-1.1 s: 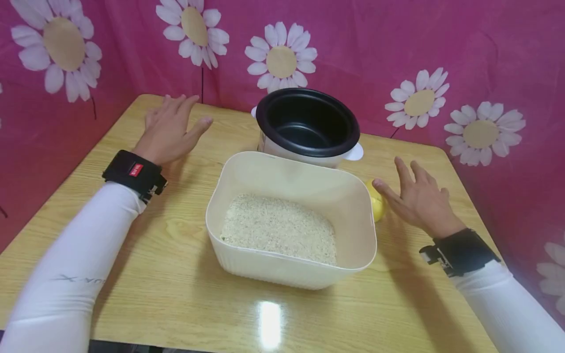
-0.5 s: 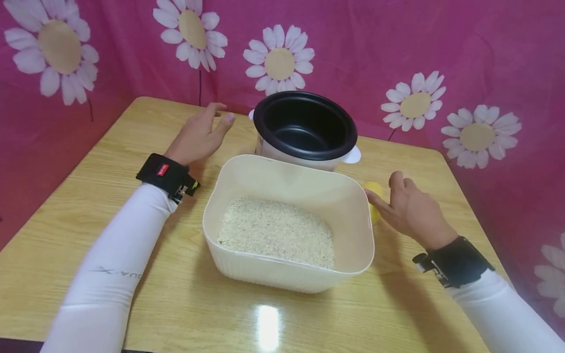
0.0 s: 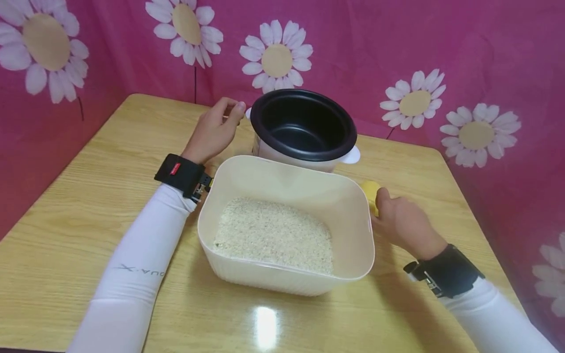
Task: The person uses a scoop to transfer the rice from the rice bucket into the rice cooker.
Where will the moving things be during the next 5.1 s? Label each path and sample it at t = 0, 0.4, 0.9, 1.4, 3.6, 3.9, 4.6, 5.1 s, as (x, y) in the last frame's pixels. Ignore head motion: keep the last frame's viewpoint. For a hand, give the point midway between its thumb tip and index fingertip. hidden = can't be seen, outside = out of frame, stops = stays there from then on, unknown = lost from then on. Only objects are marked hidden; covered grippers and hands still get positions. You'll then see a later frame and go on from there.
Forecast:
yellow plastic scoop: (373, 203) (373, 203) (373, 203) (373, 203) (358, 187) (363, 184) (390, 154) (382, 146)
left hand: (249, 111) (254, 111) (264, 111) (261, 114) (257, 109) stops
right hand: (370, 208) (369, 212) (365, 230) (366, 230) (357, 222) (363, 214) (397, 186) (400, 172)

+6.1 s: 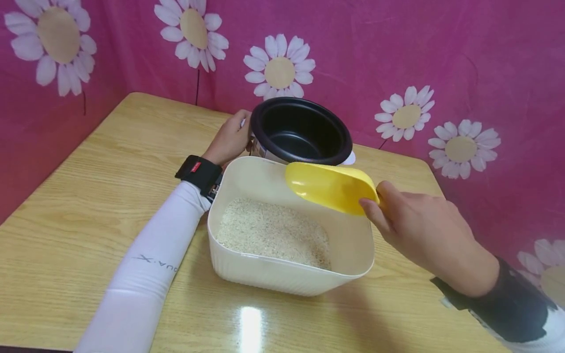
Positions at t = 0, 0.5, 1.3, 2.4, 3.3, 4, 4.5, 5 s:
yellow plastic scoop: (347, 191) (329, 203) (321, 210) (305, 212) (293, 211) (284, 210) (278, 211) (276, 211)
right hand: (371, 209) (359, 216) (350, 217) (335, 228) (314, 218) (302, 213) (295, 215) (294, 215)

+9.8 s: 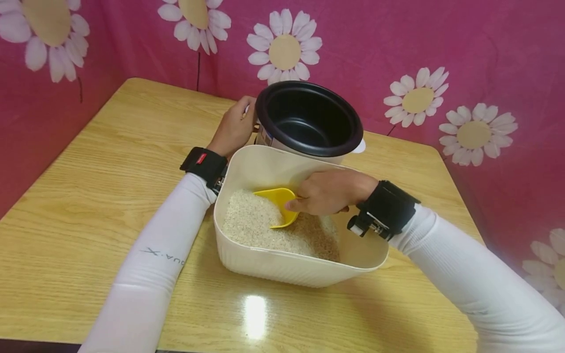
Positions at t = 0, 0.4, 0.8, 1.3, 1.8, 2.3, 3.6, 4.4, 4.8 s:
yellow plastic scoop: (281, 207) (280, 208) (279, 208) (279, 209) (279, 210) (277, 208) (299, 197) (314, 186) (323, 175)
right hand: (302, 209) (301, 209) (300, 209) (303, 207) (306, 209) (305, 209) (325, 204) (339, 196) (349, 190)

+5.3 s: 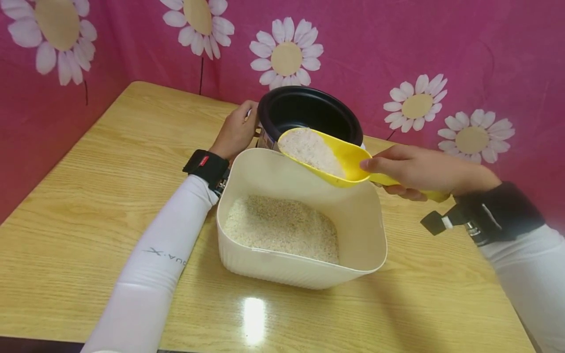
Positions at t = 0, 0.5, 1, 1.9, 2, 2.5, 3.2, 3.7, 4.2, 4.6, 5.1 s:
yellow plastic scoop: (341, 161) (354, 138) (352, 119) (342, 119) (342, 119) (342, 117) (346, 105) (350, 95) (351, 92) (347, 101) (339, 114)
right hand: (364, 178) (378, 158) (376, 140) (362, 141) (362, 141) (357, 138) (367, 128) (370, 122) (372, 116) (370, 126) (363, 138)

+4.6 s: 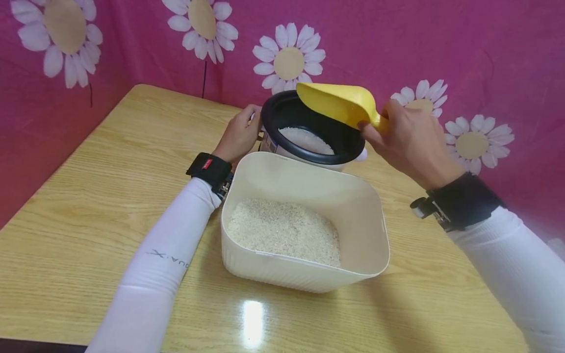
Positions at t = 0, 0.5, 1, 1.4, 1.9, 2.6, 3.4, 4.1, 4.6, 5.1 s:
yellow plastic scoop: (350, 106) (342, 119) (335, 132) (333, 143) (327, 160) (314, 184) (322, 195) (327, 197) (324, 203) (324, 209)
right hand: (372, 130) (366, 142) (364, 155) (364, 165) (357, 178) (339, 198) (349, 206) (359, 213) (362, 219) (360, 227)

